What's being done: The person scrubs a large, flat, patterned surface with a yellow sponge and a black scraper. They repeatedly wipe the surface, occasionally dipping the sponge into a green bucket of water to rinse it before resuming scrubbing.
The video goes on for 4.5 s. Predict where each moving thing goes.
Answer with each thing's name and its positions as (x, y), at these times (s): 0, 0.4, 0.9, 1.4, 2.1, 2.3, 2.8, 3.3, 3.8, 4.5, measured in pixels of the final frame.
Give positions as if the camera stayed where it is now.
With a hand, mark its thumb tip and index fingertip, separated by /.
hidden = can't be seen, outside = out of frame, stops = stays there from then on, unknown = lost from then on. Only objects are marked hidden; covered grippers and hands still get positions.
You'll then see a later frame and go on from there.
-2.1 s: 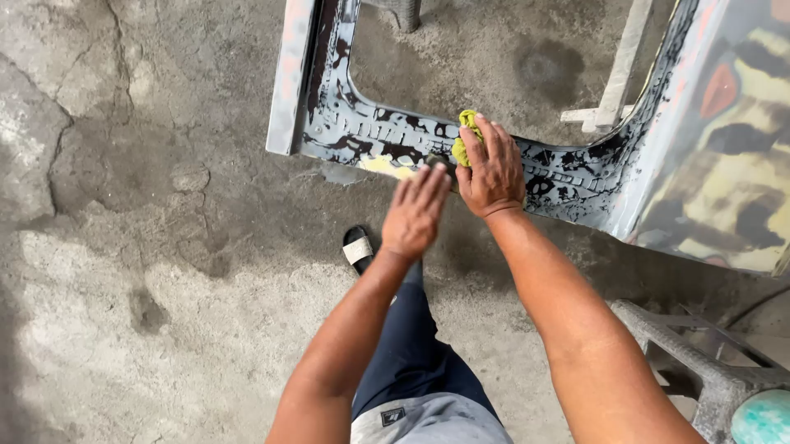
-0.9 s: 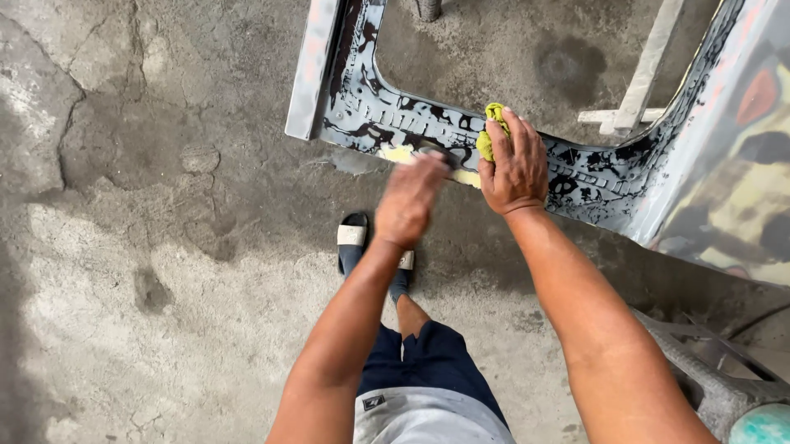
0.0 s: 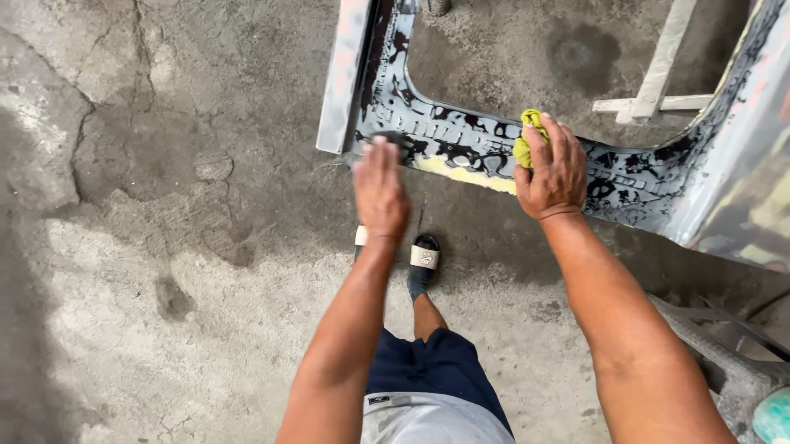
yellow sponge cloth: (530, 136) (530, 135) (539, 140) (647, 157) (654, 148) (654, 148) (651, 149) (635, 148) stops
black sanding block scraper: (386, 144) (422, 156) (469, 167) (488, 162) (579, 185) (468, 151) (497, 159) (504, 165) (547, 186) (459, 163)
left hand: (382, 176)/(389, 145) (408, 187)/(416, 152) (450, 211)/(480, 179) (465, 196)/(491, 164) (541, 214)/(581, 187) (470, 195)/(491, 159) (489, 199)/(507, 161) (494, 205)/(513, 168) (514, 212)/(540, 178) (463, 200)/(472, 167)
right hand: (522, 163)/(528, 128) (522, 161)/(530, 124) (531, 166)/(540, 134) (628, 174)/(655, 153) (632, 165)/(656, 140) (632, 164)/(655, 140) (632, 165)/(656, 139) (614, 165)/(639, 139) stops

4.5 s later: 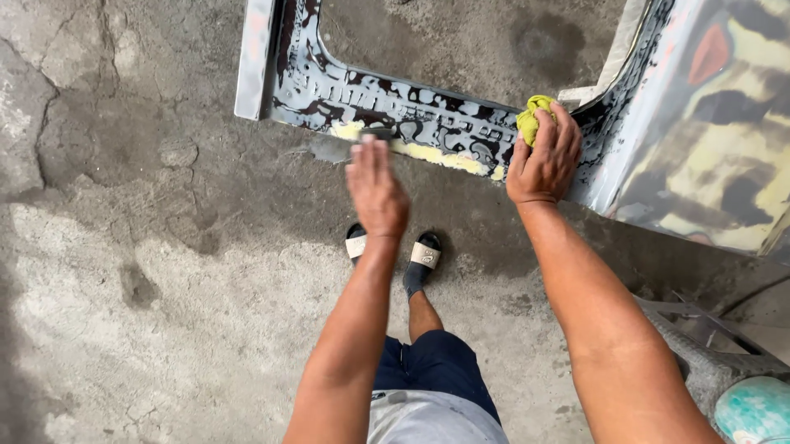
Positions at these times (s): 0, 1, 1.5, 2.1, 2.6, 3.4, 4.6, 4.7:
yellow sponge cloth: (535, 120) (534, 120) (535, 122) (538, 123) (537, 122) (539, 126) (509, 132) (506, 134)
black sanding block scraper: (375, 138) (453, 158) (478, 157) (356, 131) (359, 137) (374, 138) (457, 158) (388, 133)
left hand: (384, 177)/(387, 141) (436, 195)/(459, 161) (448, 187)/(476, 156) (370, 165)/(376, 127) (366, 175)/(364, 140) (382, 175)/(402, 154) (439, 199)/(456, 166) (372, 175)/(394, 136)
right hand: (521, 136)/(538, 109) (517, 137)/(536, 110) (519, 137)/(538, 110) (521, 139)/(540, 113) (522, 140)/(541, 114) (524, 141)/(543, 116) (503, 147)/(514, 127) (503, 148)/(514, 127)

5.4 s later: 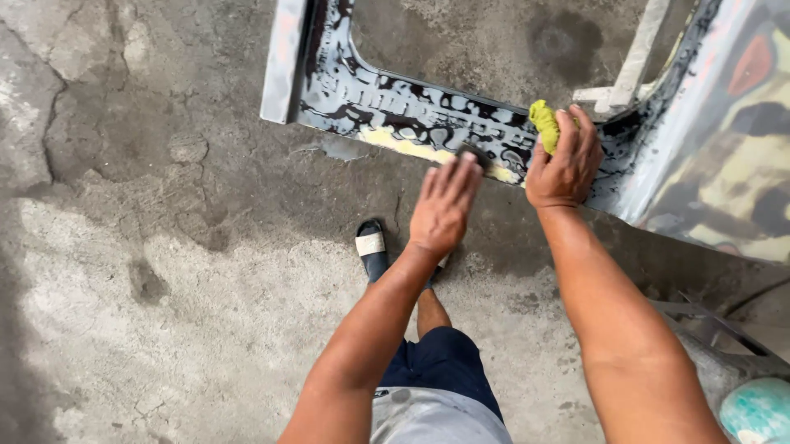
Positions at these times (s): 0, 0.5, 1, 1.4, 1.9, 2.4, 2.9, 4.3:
black sanding block scraper: (470, 158) (506, 166) (447, 144) (444, 142) (427, 100) (436, 106) (507, 134) (486, 112)
left hand: (451, 199)/(477, 165) (478, 207)/(503, 174) (430, 185)/(456, 151) (428, 168)/(451, 134) (419, 148)/(437, 107) (439, 145)/(448, 108) (491, 161)/(504, 127) (480, 146)/(489, 112)

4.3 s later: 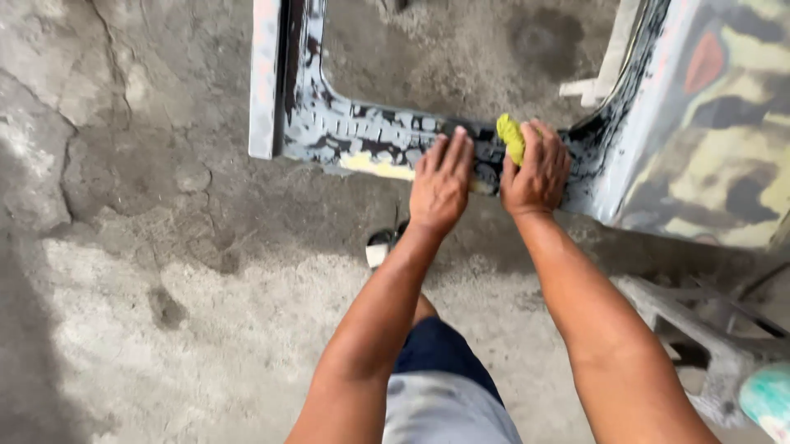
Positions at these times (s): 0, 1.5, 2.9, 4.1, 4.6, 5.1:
yellow sponge cloth: (511, 138) (516, 147) (514, 151) (513, 151) (512, 150) (474, 164)
black sanding block scraper: (456, 136) (481, 162) (418, 140) (443, 155) (456, 163) (409, 160)
left hand: (453, 169)/(458, 136) (460, 180)/(477, 151) (427, 176)/(442, 137) (435, 170)/(449, 142) (447, 177)/(460, 151) (406, 180)/(409, 151)
right hand: (512, 159)/(528, 132) (513, 158)/(530, 132) (510, 161)/(527, 136) (510, 164)/(527, 137) (507, 160)/(525, 137) (491, 174)/(476, 157)

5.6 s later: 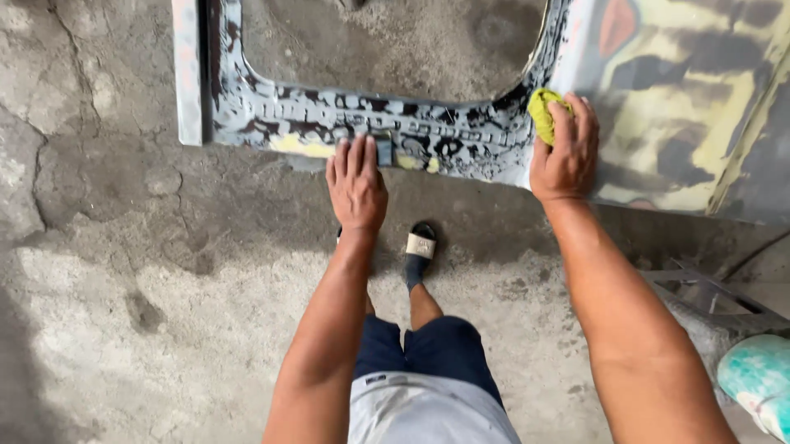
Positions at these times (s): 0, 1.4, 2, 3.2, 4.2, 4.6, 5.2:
black sanding block scraper: (372, 150) (409, 151) (443, 162) (406, 147) (477, 167) (479, 169) (512, 171)
left hand: (376, 168)/(384, 146) (448, 181)/(422, 142) (472, 204)/(461, 157) (448, 179)/(416, 138) (501, 210)/(487, 156) (463, 196)/(485, 170) (504, 184)/(498, 166)
right hand: (540, 130)/(554, 103) (525, 143)/(554, 108) (527, 144)/(556, 108) (537, 135)/(560, 106) stops

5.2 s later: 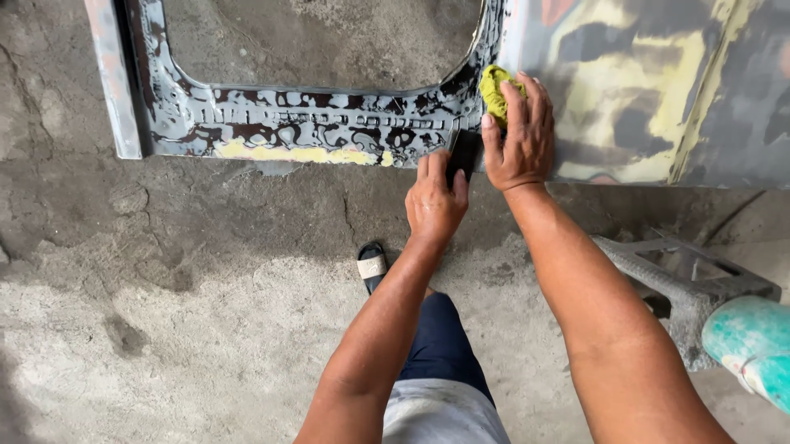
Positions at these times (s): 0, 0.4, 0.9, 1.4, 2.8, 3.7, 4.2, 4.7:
yellow sponge cloth: (497, 91) (495, 95) (498, 102) (496, 99) (497, 106) (319, 125) (532, 122) (542, 102)
black sanding block scraper: (463, 157) (463, 133) (463, 161) (463, 167) (397, 173) (246, 183) (354, 159) (417, 154)
left hand: (457, 171)/(448, 153) (461, 139)/(447, 135) (466, 165)/(452, 160) (466, 174)/(451, 168) (399, 180)/(375, 170) (247, 185)/(225, 179) (370, 163)/(372, 145) (414, 174)/(424, 153)
right hand: (485, 118)/(505, 83) (489, 121)/(504, 88) (494, 120)/(506, 88) (493, 120)/(505, 88) (491, 130)/(502, 96) (320, 155)/(316, 138) (526, 153)/(528, 129) (525, 133)/(536, 104)

